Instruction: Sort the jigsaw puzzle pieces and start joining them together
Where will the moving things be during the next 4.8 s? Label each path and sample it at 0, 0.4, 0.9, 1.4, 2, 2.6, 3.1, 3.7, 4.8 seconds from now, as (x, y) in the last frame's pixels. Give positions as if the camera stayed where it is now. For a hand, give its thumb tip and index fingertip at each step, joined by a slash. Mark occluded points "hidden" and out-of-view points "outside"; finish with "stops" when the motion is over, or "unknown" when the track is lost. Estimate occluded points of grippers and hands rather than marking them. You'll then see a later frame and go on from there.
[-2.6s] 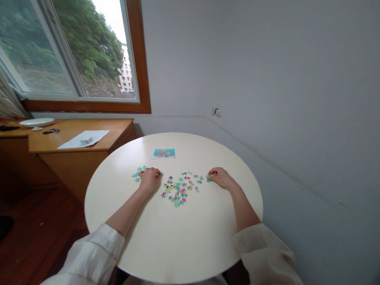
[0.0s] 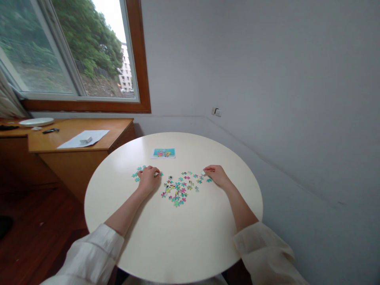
pale green puzzle piece: (203, 173) (204, 172) (202, 172) (199, 171) (181, 175) (179, 177) (174, 175) hidden hidden
left hand: (157, 174)/(160, 174) (157, 174)/(160, 174) (158, 174)/(159, 174) (159, 172)/(161, 172) (177, 181)/(177, 176) (179, 182)/(179, 177) (173, 178)/(175, 174) (159, 171)/(161, 170) (155, 172)/(158, 172)
right hand: (204, 172)/(203, 172) (206, 170)/(204, 170) (205, 171)/(202, 171) (200, 169)/(199, 169) (181, 176)/(183, 175) (178, 178)/(181, 176) (180, 177)/(182, 175) (215, 173)/(213, 172) (216, 171)/(213, 173)

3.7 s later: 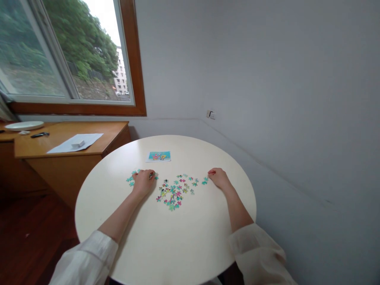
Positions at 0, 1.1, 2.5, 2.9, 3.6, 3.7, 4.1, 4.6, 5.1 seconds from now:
turquoise puzzle piece: hidden (210, 174) (209, 174) (208, 173) (179, 177) (176, 179) (173, 183) (172, 183) (151, 181)
left hand: (153, 175)/(155, 174) (149, 176)/(153, 176) (150, 175)/(153, 175) (150, 175)/(153, 175) (163, 178)/(165, 176) (166, 181)/(168, 176) (173, 187)/(175, 180) (173, 186)/(174, 181) (157, 182)/(155, 181)
right hand: (210, 175)/(207, 175) (210, 174)/(208, 175) (212, 175)/(207, 172) (211, 174)/(207, 172) (180, 179)/(180, 174) (177, 181)/(177, 177) (173, 184)/(173, 178) (174, 184)/(172, 180) (207, 173)/(205, 174)

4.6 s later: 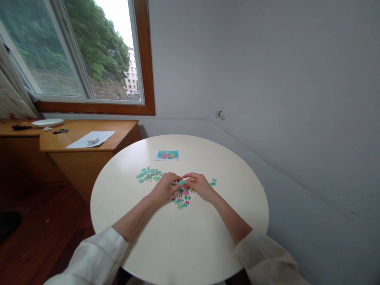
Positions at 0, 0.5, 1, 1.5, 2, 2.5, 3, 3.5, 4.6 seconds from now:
turquoise puzzle piece: (182, 183) (161, 179) (158, 178) (157, 178) (158, 177) hidden hidden hidden hidden
turquoise puzzle piece: (214, 180) (214, 180) (215, 180) (215, 180) (214, 178) (206, 172) (185, 179) (183, 182) (157, 175)
left hand: (183, 185)/(183, 181) (167, 181)/(164, 180) (163, 180)/(162, 179) (161, 180)/(162, 179) (161, 179)/(161, 178) (164, 175)/(165, 174) (182, 184)/(183, 176) (184, 184)/(183, 181) (163, 176)/(161, 176)
right hand: (183, 183)/(182, 179) (217, 174)/(214, 175) (213, 180)/(214, 178) (214, 180)/(214, 179) (214, 178)/(214, 177) (204, 171)/(206, 171) (185, 181)/(188, 179) (183, 181)/(186, 179) (211, 180)/(209, 180)

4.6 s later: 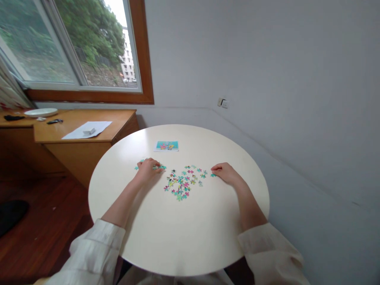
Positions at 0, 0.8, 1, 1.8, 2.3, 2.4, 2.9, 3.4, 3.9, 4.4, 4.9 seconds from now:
turquoise puzzle piece: (213, 175) (212, 175) (212, 175) (211, 174) (211, 174) (210, 174) (207, 172) (198, 165) (181, 174) (166, 168) (161, 166)
left hand: (162, 169)/(160, 168) (160, 168)/(159, 170) (157, 168)/(159, 169) (156, 166)/(159, 168) (154, 167)/(156, 169) (154, 167)/(156, 170) (154, 167)/(155, 169) (158, 163)/(160, 164) (179, 174)/(179, 176) (166, 166)/(164, 170) (160, 166)/(160, 169)
right hand: (213, 172)/(210, 172) (213, 177)/(212, 176) (213, 177)/(212, 176) (212, 176)/(211, 175) (211, 176)/(211, 175) (210, 176)/(211, 175) (209, 172)/(209, 173) (197, 165)/(198, 165) (180, 177)/(182, 172) (186, 172)/(189, 171) (186, 173)/(189, 172)

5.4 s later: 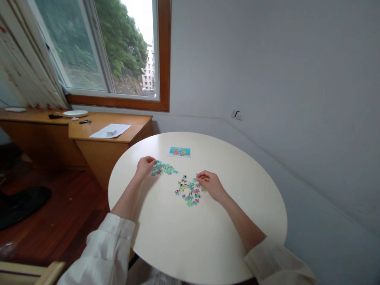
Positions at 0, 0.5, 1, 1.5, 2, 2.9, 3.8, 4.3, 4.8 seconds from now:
pile of multicolored puzzle pieces: (191, 190) (191, 190) (191, 190) (191, 190) (191, 190) (191, 190) (189, 192) (197, 190) (203, 189)
left hand: (156, 161)/(156, 162) (156, 164)/(156, 165) (156, 165)/(157, 167) (155, 165)/(156, 167) (155, 167)/(155, 169) (171, 169)/(163, 159) (174, 173)/(170, 164) (174, 173)/(171, 165) (176, 175)/(176, 168)
right hand: (195, 179)/(197, 179) (195, 182)/(196, 182) (195, 181)/(196, 182) (195, 181)/(196, 182) (195, 182)/(196, 182) (194, 179)/(194, 180) (165, 196)/(170, 181) unknown

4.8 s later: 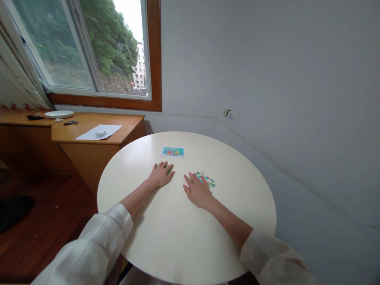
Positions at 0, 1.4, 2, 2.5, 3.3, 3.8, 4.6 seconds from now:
pile of turquoise puzzle pieces: (164, 169) (163, 167) (161, 166) (161, 167) (162, 166) (158, 167) (155, 162)
pile of multicolored puzzle pieces: (201, 184) (205, 177) (204, 176) (204, 175) (206, 177) (203, 179) (200, 174)
left hand: (174, 172)/(173, 166) (172, 170)/(171, 164) (169, 167)/(170, 164) (173, 168)/(168, 161) (171, 167)/(169, 164) (171, 168)/(171, 163) (197, 185)/(194, 173)
right hand: (184, 186)/(184, 175) (191, 178)/(194, 169) unknown

